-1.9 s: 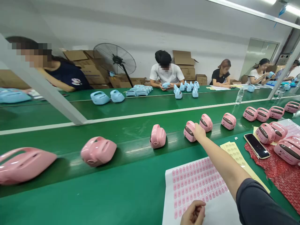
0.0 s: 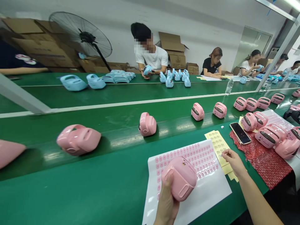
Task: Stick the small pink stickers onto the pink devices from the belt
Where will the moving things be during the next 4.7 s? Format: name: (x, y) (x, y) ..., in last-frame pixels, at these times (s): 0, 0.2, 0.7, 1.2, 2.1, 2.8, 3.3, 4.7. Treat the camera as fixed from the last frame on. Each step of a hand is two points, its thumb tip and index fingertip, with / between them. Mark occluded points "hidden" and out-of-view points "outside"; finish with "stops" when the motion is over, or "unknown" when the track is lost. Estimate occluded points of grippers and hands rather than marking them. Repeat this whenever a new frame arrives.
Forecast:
pink toy speaker with handle: (180, 178) (184, 174) (182, 174) (178, 176) (166, 181) (149, 193) (158, 184) (146, 194)
left hand: (172, 168)/(172, 161) (174, 165)/(174, 157) (176, 165)/(172, 158) (174, 166)/(169, 159) (157, 176)/(158, 165) (134, 193)/(153, 174) (147, 186)/(159, 172) (136, 194)/(149, 174)
right hand: (221, 154)/(222, 156) (206, 162)/(208, 163) (188, 170)/(191, 171) (185, 171)/(188, 173) (222, 147)/(222, 149) (194, 150)/(193, 152) (168, 180)/(170, 183) (189, 151)/(189, 152)

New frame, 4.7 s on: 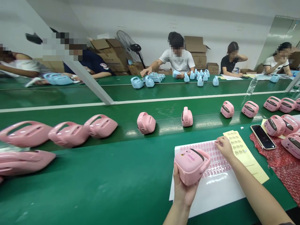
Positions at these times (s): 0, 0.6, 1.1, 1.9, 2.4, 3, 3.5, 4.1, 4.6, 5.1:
pink toy speaker with handle: (191, 165) (201, 174) (198, 176) (195, 168) (209, 112) stops
pink toy speaker with handle: (187, 117) (187, 117) (187, 117) (187, 117) (187, 117) (176, 136) (179, 175) (179, 175) (179, 177) (176, 178)
left hand: (182, 164)/(187, 153) (195, 182)/(190, 161) (198, 190)/(190, 162) (192, 185)/(180, 157) (197, 176)/(198, 169) (178, 176)/(178, 158) (163, 175)/(172, 164) (160, 171)/(172, 159) (161, 170)/(172, 159) (161, 168)/(171, 160)
right hand: (215, 142)/(214, 143) (202, 166)/(204, 169) (202, 168)/(201, 170) (204, 146)/(207, 151) (211, 112)/(213, 109) (191, 130)/(193, 135) (237, 155)/(236, 151) (241, 155)/(239, 156) (241, 154)/(238, 155) (239, 154)/(239, 157)

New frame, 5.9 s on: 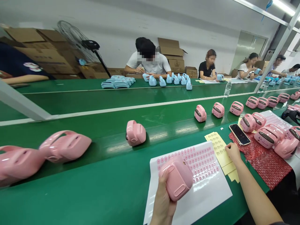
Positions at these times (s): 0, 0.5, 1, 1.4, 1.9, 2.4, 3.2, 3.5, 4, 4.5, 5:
pink toy speaker with handle: (177, 178) (175, 177) (176, 178) (174, 179) (176, 178) (176, 179) (175, 178) (175, 178) (174, 178) (159, 185) (155, 182)
left hand: (170, 166)/(170, 161) (169, 164)/(169, 160) (168, 166)/(168, 161) (166, 167)/(166, 161) (168, 167)/(168, 162) (168, 169)/(165, 163) (169, 168)/(165, 163) (170, 169)/(164, 164) (163, 170)/(165, 164) (149, 191)/(147, 171) (133, 191)/(153, 167)
right hand: (226, 148)/(226, 149) (224, 150)/(226, 153) (226, 147)/(226, 150) (223, 150)/(225, 152) (197, 164)/(201, 165) (181, 171)/(186, 171) (184, 170)/(185, 172) (184, 169)/(186, 171) (210, 146)/(210, 148) (215, 151)/(214, 147) (189, 154)/(189, 157)

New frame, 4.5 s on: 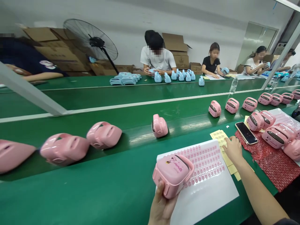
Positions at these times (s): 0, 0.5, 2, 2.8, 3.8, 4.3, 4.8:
pink toy speaker with handle: (172, 175) (167, 172) (168, 175) (189, 181) (191, 184) stops
left hand: (163, 180)/(161, 162) (150, 179)/(165, 159) (154, 181)/(166, 161) (188, 196)/(185, 169) (195, 198)/(186, 169) (192, 198)/(187, 171) (193, 198)/(185, 172)
right hand: (222, 146)/(221, 143) (198, 148)/(198, 151) (197, 148)/(196, 145) (189, 173)/(191, 175) (192, 170)/(195, 172) (191, 173)/(196, 175) (194, 179)/(187, 176)

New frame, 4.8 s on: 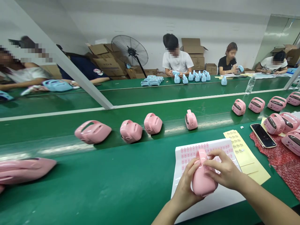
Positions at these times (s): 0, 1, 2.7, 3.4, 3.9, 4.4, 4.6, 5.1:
pink toy speaker with handle: (204, 176) (201, 173) (223, 107) stops
pink toy speaker with handle: (191, 120) (191, 120) (204, 167) (203, 164) (206, 161) (204, 161) (204, 161) (201, 160)
left hand: (205, 189)/(199, 163) (200, 201)/(189, 160) (192, 177)/(190, 159) (190, 156)/(194, 152) (199, 153)/(195, 148) (199, 153)/(194, 148) (199, 153)/(194, 148) (197, 152)/(191, 149)
right hand: (207, 171)/(201, 167) (207, 154)/(211, 157) (218, 158)/(213, 158) (240, 149)/(240, 152) (216, 158)/(217, 161) (208, 160)/(209, 162) (209, 160)/(209, 163) (208, 162)/(204, 153)

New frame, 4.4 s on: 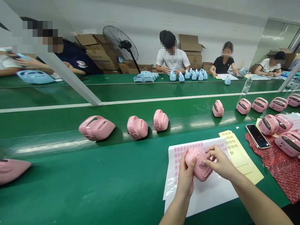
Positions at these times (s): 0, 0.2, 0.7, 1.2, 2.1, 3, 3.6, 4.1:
pink toy speaker with handle: (199, 164) (199, 163) (195, 162) (195, 162) (177, 174) (183, 168) (183, 168) hidden
left hand: (194, 155)/(188, 148) (194, 154)/(188, 149) (192, 153)/(185, 149) (193, 155)/(184, 150) (158, 175)/(168, 162) (170, 168)/(181, 157) (172, 168)/(180, 158) unknown
right hand: (203, 162)/(204, 164) (203, 161)/(204, 164) (202, 164)/(198, 154) (204, 161)/(202, 163) (210, 147)/(207, 142) (190, 165)/(191, 169) (194, 157)/(198, 147) (200, 147)/(200, 148)

